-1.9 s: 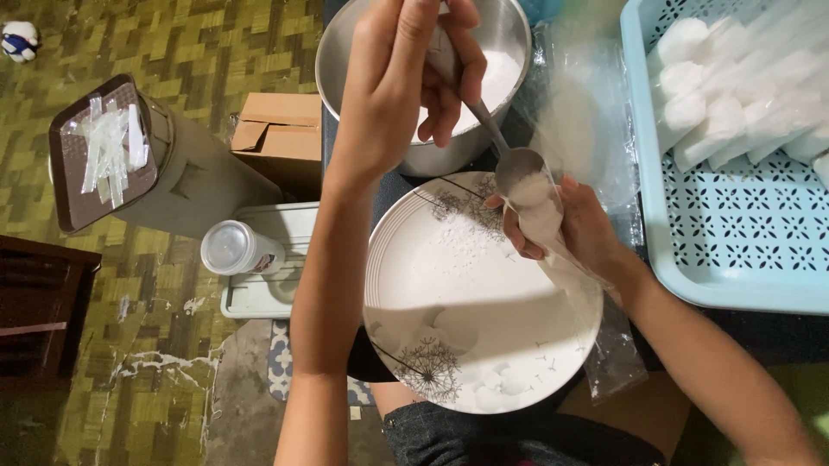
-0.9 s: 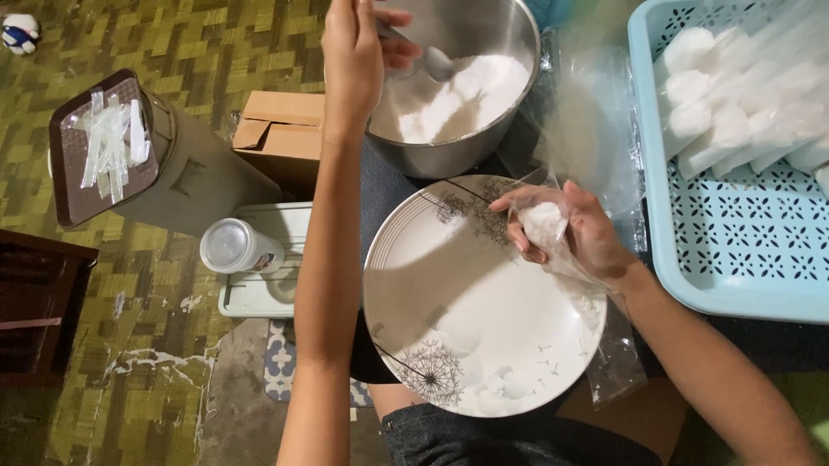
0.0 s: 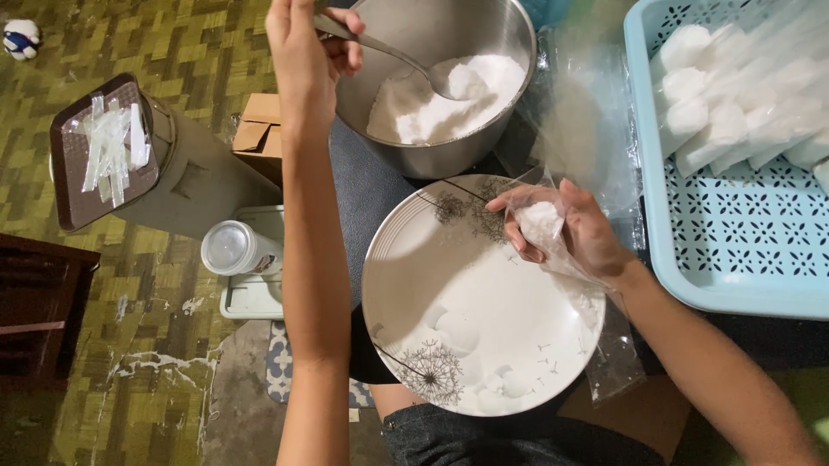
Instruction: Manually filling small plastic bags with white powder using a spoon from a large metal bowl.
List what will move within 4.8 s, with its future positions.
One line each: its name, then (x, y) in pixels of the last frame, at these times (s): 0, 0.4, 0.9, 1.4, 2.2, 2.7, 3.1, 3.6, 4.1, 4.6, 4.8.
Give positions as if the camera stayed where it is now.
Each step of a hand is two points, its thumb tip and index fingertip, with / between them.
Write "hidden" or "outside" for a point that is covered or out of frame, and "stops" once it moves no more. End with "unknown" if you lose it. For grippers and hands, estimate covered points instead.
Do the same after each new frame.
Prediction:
metal spoon: (396, 54) (405, 60) (458, 100) (485, 117) (493, 119) (496, 130) (500, 129) (494, 126) (489, 116) (522, 146) (524, 148)
left hand: outside/(320, 4) outside/(334, 10) outside/(402, 14) outside/(473, 19) (485, 20)/(504, 59) (505, 48)/(508, 102) (511, 43)/(511, 101) (492, 31)/(507, 93) (489, 32)/(501, 84) (544, 76)/(540, 128) (552, 85)/(544, 128)
right hand: (563, 181)/(493, 211) (564, 181)/(493, 211) (558, 190)/(495, 208) (542, 198)/(498, 210) (528, 197)/(515, 223) (525, 197)/(492, 216) (524, 197)/(518, 219) (564, 183)/(499, 213) (577, 171)/(493, 209) stops

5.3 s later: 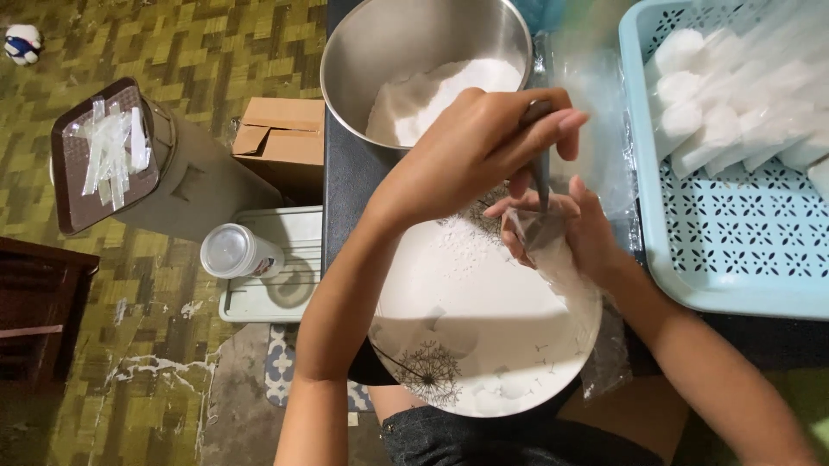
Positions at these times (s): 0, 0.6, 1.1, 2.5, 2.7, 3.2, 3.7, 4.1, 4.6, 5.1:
metal spoon: (540, 173) (503, 152) (471, 139) (398, 75) (397, 71) (396, 67) (389, 65) (374, 58) (409, 75) (472, 118)
left hand: (575, 121)/(562, 160) (519, 93)/(517, 142) (461, 41)/(479, 103) outside/(397, 52) outside/(393, 44) outside/(376, 26) outside/(359, 22) outside/(334, 14) outside/(367, 15) (436, 3)/(461, 66)
right hand: (577, 176)/(491, 216) (582, 171)/(491, 215) (570, 179)/(490, 218) (550, 202)/(491, 218) (551, 202)/(491, 219) (556, 203)/(494, 216) (557, 199)/(494, 216) (555, 202)/(493, 214) (554, 196)/(493, 213) (556, 192)/(495, 211)

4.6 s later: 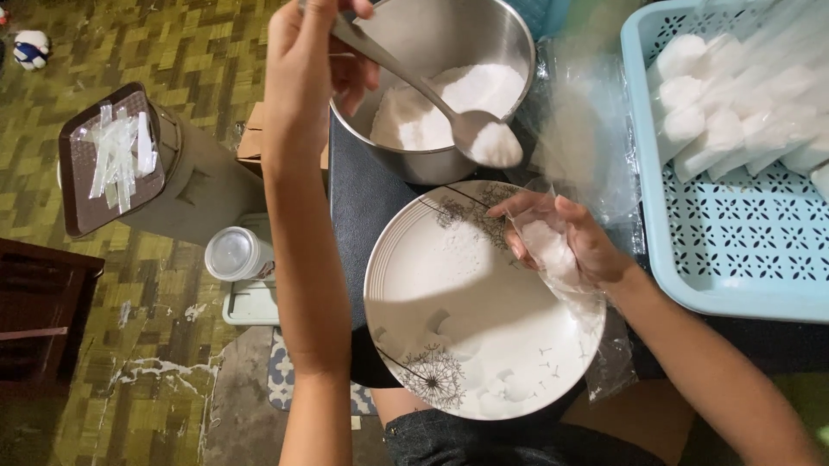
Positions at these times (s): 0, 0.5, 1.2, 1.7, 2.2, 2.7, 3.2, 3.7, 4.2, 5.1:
metal spoon: (412, 80) (473, 122) (494, 138) (488, 137) (466, 120) (384, 51) (401, 77) (378, 59) (419, 85) (478, 137)
left hand: outside/(371, 23) (438, 12)/(462, 72) (486, 44)/(499, 105) (479, 41)/(493, 102) (419, 10)/(454, 64) outside/(363, 19) outside/(395, 38) outside/(340, 15) outside/(387, 23) (456, 38)/(480, 83)

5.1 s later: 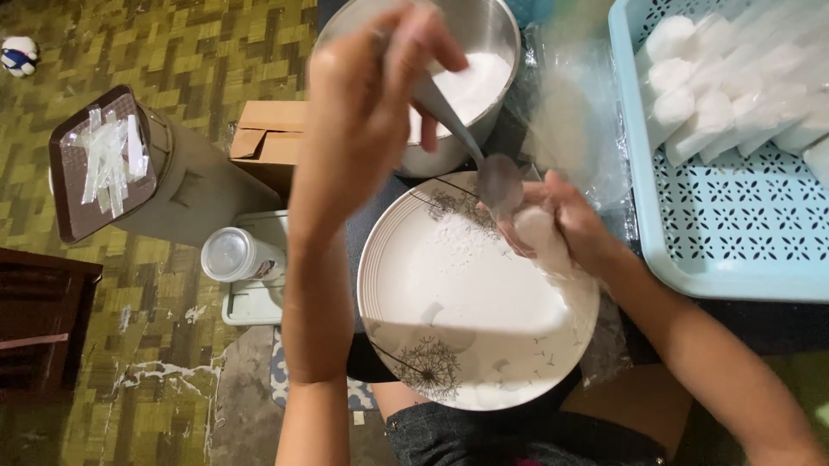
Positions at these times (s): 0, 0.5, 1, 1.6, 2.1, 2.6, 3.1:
metal spoon: (453, 124) (364, 61) (379, 67) (377, 65) (370, 53) (423, 88) (473, 120)
small clear plastic bag: (557, 259) (577, 256) (560, 260) stops
left hand: (422, 21)/(454, 69) outside/(331, 16) outside/(374, 33) outside/(355, 21) outside/(328, 6) outside/(401, 26) (452, 19)/(475, 72)
right hand: (546, 174)/(488, 215) (635, 137)/(529, 171) (583, 158)/(486, 209) (587, 152)/(486, 215) (554, 163)/(480, 220) (546, 167)/(488, 210) (550, 166)/(481, 204)

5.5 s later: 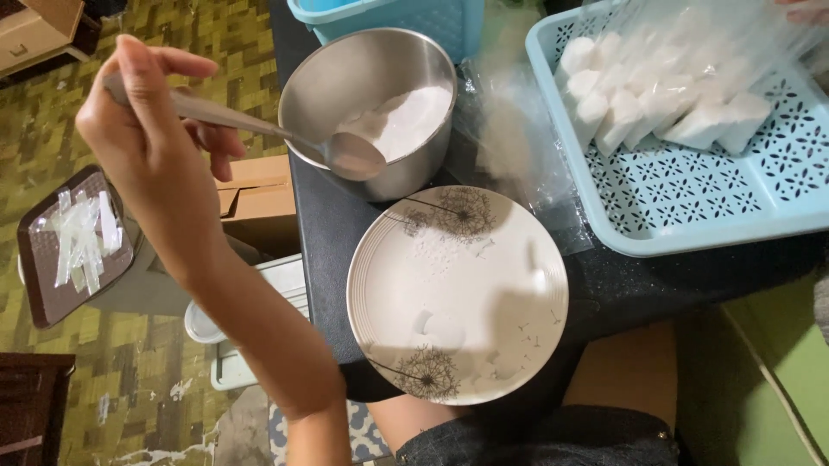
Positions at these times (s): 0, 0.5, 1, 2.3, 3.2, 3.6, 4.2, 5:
metal spoon: (253, 124) (278, 114) (279, 113) (303, 106) (293, 115) (279, 111) (268, 116) (264, 105)
small clear plastic bag: hidden hidden hidden (533, 188) (503, 168) (498, 228) (527, 284) (523, 262)
left hand: (132, 50)/(213, 79) (164, 37)/(239, 70) (165, 39)/(238, 67) (215, 27)/(277, 68) (190, 31)/(263, 70) (168, 27)/(251, 67) (157, 45)/(235, 72) (160, 47)/(206, 93)

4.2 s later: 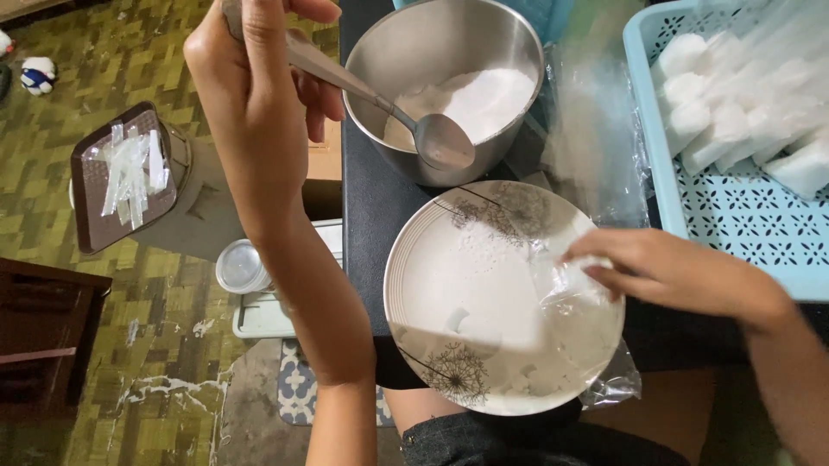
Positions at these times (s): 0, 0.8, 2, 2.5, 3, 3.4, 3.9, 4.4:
metal spoon: (360, 88) (350, 73) (415, 84) (396, 67) (412, 85) (432, 95) (490, 106) (486, 102)
small clear plastic bag: (583, 304) (580, 279) (598, 259) (603, 260) (602, 257) (601, 256) (608, 252) (597, 266)
left hand: outside/(329, 31) outside/(289, 50) (380, 14)/(406, 65) (321, 9)/(358, 42) (343, 4)/(363, 41) (374, 5)/(392, 47) (455, 2)/(468, 62) (459, 6)/(469, 72)
right hand: (586, 281)/(557, 269) (523, 211)/(527, 206) (520, 190)/(501, 208) (544, 170)/(495, 200) (551, 163)/(508, 182) (557, 162)/(513, 181) (589, 156)/(502, 193) (550, 174)/(540, 202)

